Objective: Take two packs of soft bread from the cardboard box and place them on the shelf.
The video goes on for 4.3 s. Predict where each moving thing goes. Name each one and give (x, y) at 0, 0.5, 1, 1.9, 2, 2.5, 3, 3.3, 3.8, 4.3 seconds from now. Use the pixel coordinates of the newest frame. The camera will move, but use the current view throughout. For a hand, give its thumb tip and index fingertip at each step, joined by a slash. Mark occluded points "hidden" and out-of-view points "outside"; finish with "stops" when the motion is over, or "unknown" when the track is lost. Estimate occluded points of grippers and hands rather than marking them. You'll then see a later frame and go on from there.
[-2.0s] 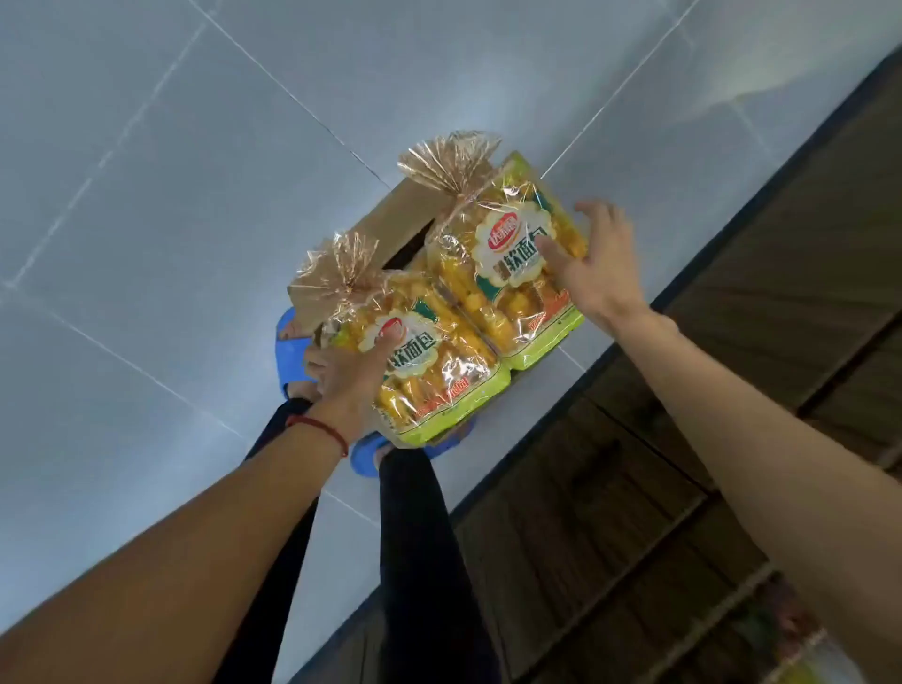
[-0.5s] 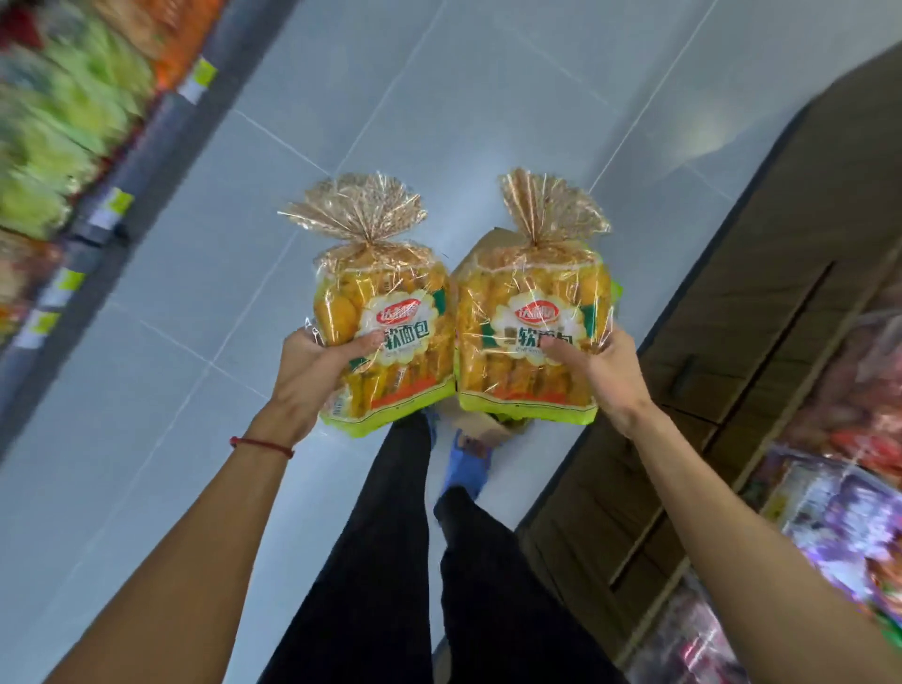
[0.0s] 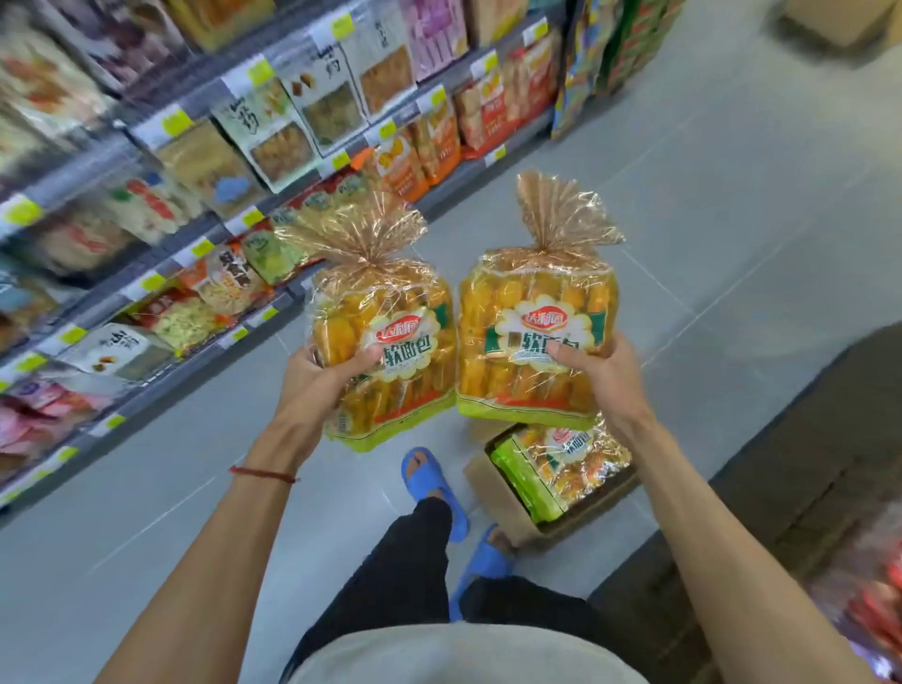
tie-top bag of soft bread: (383, 348) (226, 154) outside outside outside outside outside outside outside outside
tie-top bag of soft bread: (536, 336) (408, 121) outside outside outside outside outside outside stops
left hand: (384, 354)/(370, 335) (239, 166)/(213, 152) outside outside outside outside outside outside outside outside
right hand: (544, 352)/(559, 322) (431, 150)/(450, 110) (387, 6)/outside outside outside outside outside outside outside outside

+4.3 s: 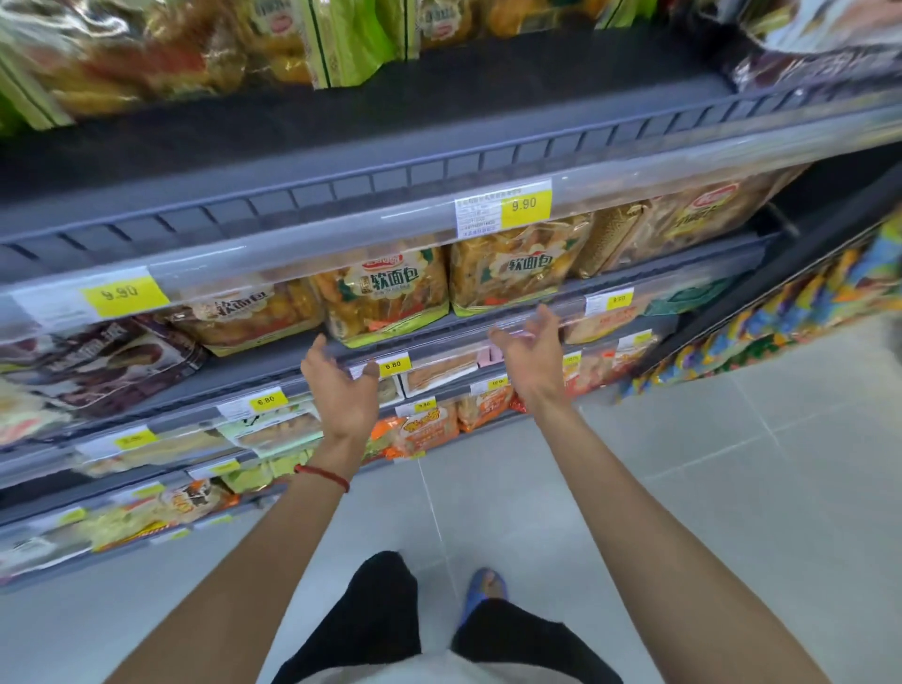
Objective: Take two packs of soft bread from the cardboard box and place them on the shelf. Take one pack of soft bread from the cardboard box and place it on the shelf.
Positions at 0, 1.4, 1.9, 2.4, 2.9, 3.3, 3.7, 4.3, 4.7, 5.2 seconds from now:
left hand: (373, 361)/(326, 339) outside outside outside outside outside outside outside outside outside
right hand: (489, 329)/(533, 309) outside outside outside outside outside outside outside outside outside

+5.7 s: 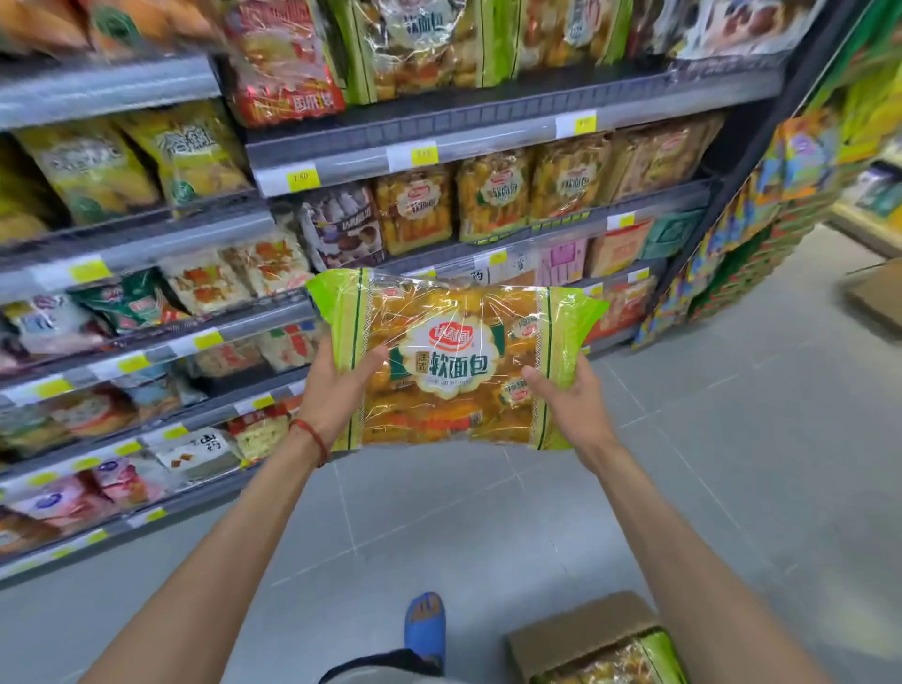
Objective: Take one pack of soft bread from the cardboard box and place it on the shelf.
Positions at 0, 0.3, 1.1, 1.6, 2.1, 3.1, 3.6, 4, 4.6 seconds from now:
flat green-edged soft bread pack: (451, 362) (443, 241) (453, 11) (437, 29) (444, 15) (425, 64) hidden hidden hidden
left hand: (388, 338)/(337, 312) (387, 215)/(344, 198) (398, 8)/(354, 20) (389, 30)/(332, 35) (396, 35)/(365, 45) (482, 318)/(495, 309) (555, 588)/(568, 583) outside outside
right hand: (518, 362)/(540, 337) (514, 242)/(558, 227) outside (485, 31)/(517, 14) (507, 53)/(520, 31) (530, 350)/(532, 332) outside/(612, 673) outside outside

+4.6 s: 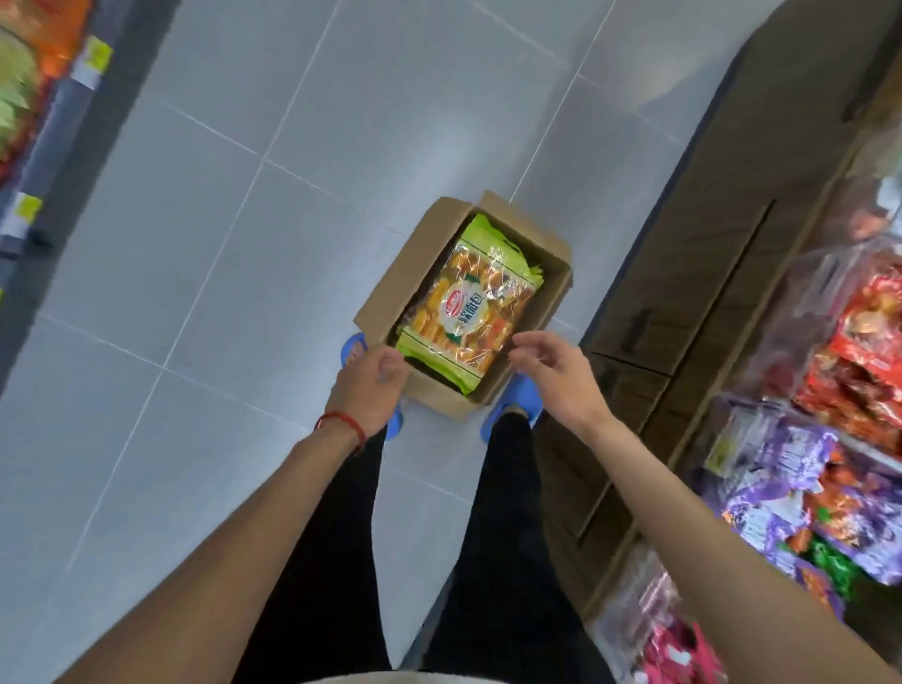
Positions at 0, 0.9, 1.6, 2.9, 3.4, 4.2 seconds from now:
flat green-edged soft bread pack: (468, 305) (464, 304) (461, 305) (116, 428) hidden hidden
left hand: (400, 365)/(406, 361) (456, 327)/(424, 348) (451, 336)/(414, 345) outside unknown
right hand: (519, 352)/(512, 340) (498, 262)/(515, 240) (485, 269)/(494, 246) (180, 437)/(293, 243) unknown

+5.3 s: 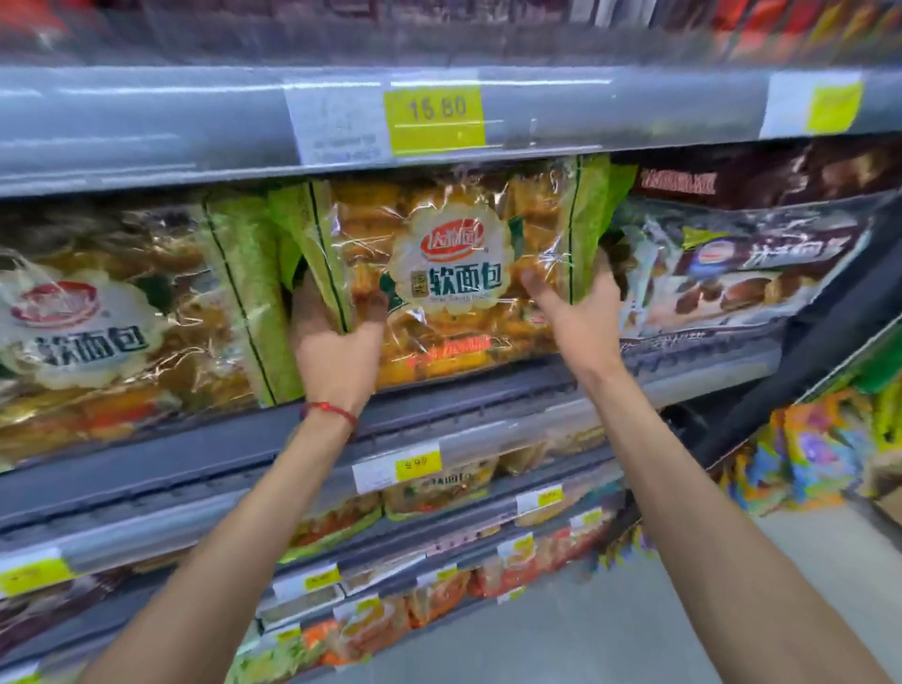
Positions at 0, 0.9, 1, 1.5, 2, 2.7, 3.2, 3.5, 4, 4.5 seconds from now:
left hand: (383, 285)/(319, 263) (372, 278)/(322, 256) (371, 284)/(316, 257) (391, 343)/(339, 293) (503, 612)/(510, 563) outside unknown
right hand: (520, 256)/(581, 236) (511, 271)/(567, 246) (513, 271)/(559, 244) (521, 348)/(540, 321) (558, 619)/(553, 585) outside unknown

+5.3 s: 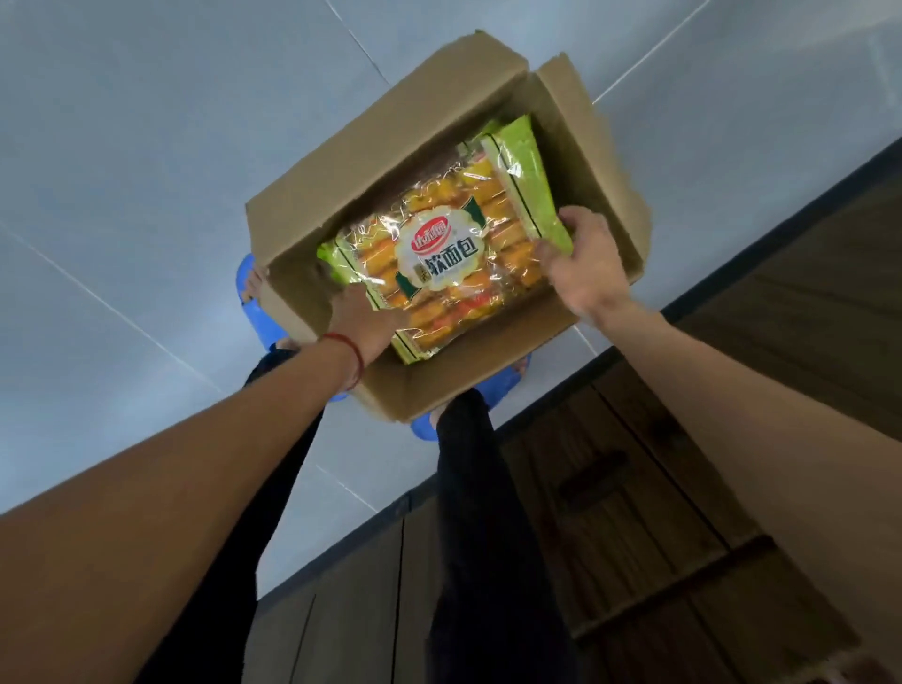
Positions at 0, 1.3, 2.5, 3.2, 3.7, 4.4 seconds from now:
flat green-edged soft bread pack: (444, 247) (324, 313) hidden hidden hidden hidden
left hand: (411, 311)/(360, 287) (129, 308)/(85, 297) unknown
right hand: (532, 239)/(559, 208) (446, 344)/(489, 263) unknown

